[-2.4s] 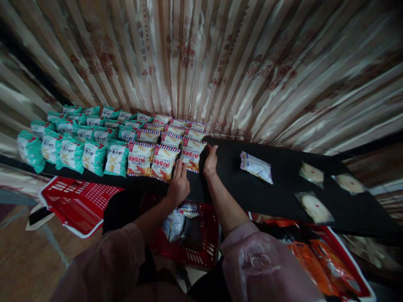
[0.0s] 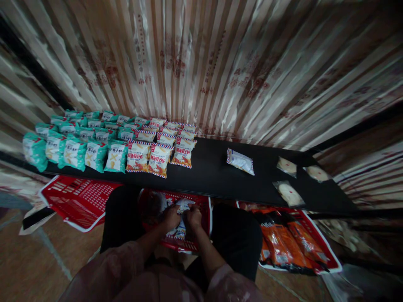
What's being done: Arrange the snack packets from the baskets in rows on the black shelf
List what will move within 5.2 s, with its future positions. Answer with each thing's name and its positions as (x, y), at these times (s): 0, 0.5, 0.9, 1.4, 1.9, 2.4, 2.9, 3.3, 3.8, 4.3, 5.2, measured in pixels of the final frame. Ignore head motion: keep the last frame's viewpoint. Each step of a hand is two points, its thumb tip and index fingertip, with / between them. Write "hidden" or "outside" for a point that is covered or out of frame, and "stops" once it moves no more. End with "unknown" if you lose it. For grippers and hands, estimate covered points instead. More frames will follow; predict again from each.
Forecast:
white and orange snack packet with striped edges: (184, 206) (184, 206) (184, 204) (180, 209) (176, 215) (177, 216) (176, 218) (175, 217) (175, 213) (177, 212) (180, 213)
left hand: (176, 215)/(181, 208) (171, 213)/(175, 207) (166, 214)/(170, 209) unknown

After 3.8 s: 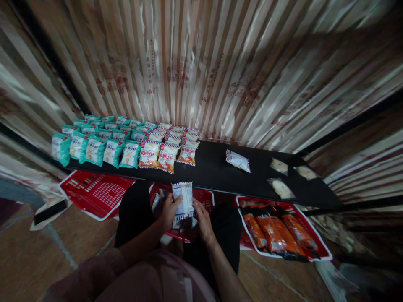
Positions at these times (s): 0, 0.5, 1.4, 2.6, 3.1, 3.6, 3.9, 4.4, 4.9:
white and orange snack packet with striped edges: (183, 200) (185, 200) (187, 200) (189, 205) (188, 207) (185, 206) (184, 207) (181, 211) (173, 216)
left hand: (183, 196)/(181, 194) (184, 194)/(182, 192) (183, 197)/(183, 196) (180, 204)/(186, 198) (180, 208)/(186, 203) (181, 207)/(183, 202) (180, 202)/(184, 201) (180, 199)/(184, 205) (180, 198)/(183, 214)
right hand: (195, 203)/(191, 199) (192, 203)/(189, 199) (192, 199)/(188, 199) (189, 205)/(187, 207) (185, 207)/(187, 214) (186, 212)/(186, 212) (185, 212)/(187, 212) (186, 213)/(191, 209) (180, 222)/(179, 205)

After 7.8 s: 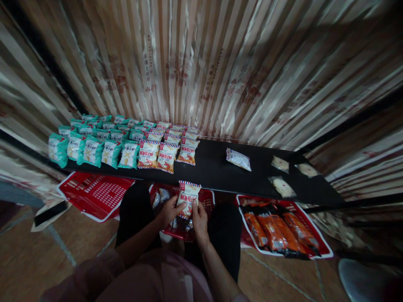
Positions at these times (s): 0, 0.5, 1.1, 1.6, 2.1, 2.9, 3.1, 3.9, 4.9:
white and orange snack packet with striped edges: (188, 199) (188, 198) (187, 196) (190, 194) (186, 190) (188, 184) (189, 182) (192, 171) (190, 160)
left hand: (188, 205)/(187, 200) (186, 203)/(185, 200) (185, 201)/(185, 197) (184, 206)/(183, 196) (181, 200)/(179, 197) (179, 193)/(180, 190) (179, 190)/(181, 188) (181, 180)/(182, 178) (179, 180)/(181, 170)
right hand: (194, 201)/(189, 202) (195, 201)/(189, 201) (187, 204)/(188, 199) (191, 201)/(191, 197) (186, 198)/(187, 192) (187, 192)/(189, 186) (188, 189)/(190, 184) (191, 178)/(192, 173) (189, 168)/(191, 164)

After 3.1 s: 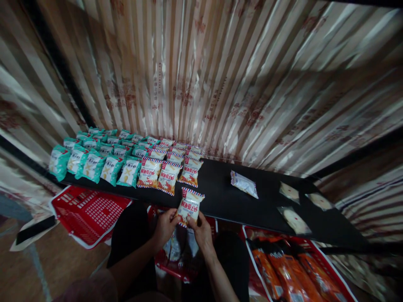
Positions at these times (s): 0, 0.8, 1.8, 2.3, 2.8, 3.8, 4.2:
white and orange snack packet with striped edges: (190, 207) (193, 196) (192, 183) stops
left hand: (179, 217)/(181, 213) (181, 205)/(182, 201) (180, 204)/(182, 192) (179, 206)/(184, 192) (179, 205)/(183, 192) (175, 189)/(178, 178) (176, 190)/(178, 179)
right hand: (189, 217)/(191, 210) (192, 204)/(194, 197) (191, 191)/(193, 186) (191, 190)/(200, 180) stops

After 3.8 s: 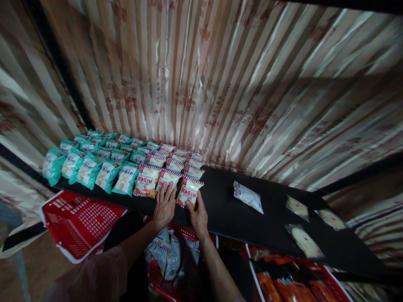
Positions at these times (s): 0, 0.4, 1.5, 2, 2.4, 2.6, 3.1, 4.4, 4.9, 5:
white and orange snack packet with striped edges: hidden hidden hidden (175, 255) (175, 255) (171, 256) (167, 260) (168, 256) (172, 268) (172, 273)
left hand: (172, 200)/(177, 188) (174, 201)/(177, 189) (175, 206)/(179, 193) (163, 259)/(173, 249) (159, 260)/(162, 248) (157, 260)/(163, 255) (156, 257)/(164, 253) (169, 256)/(167, 258) (171, 266)/(170, 264) (171, 268)/(171, 267)
right hand: (189, 201)/(198, 190) (188, 201)/(199, 191) (199, 207)/(204, 199) (186, 261)/(187, 252) unknown

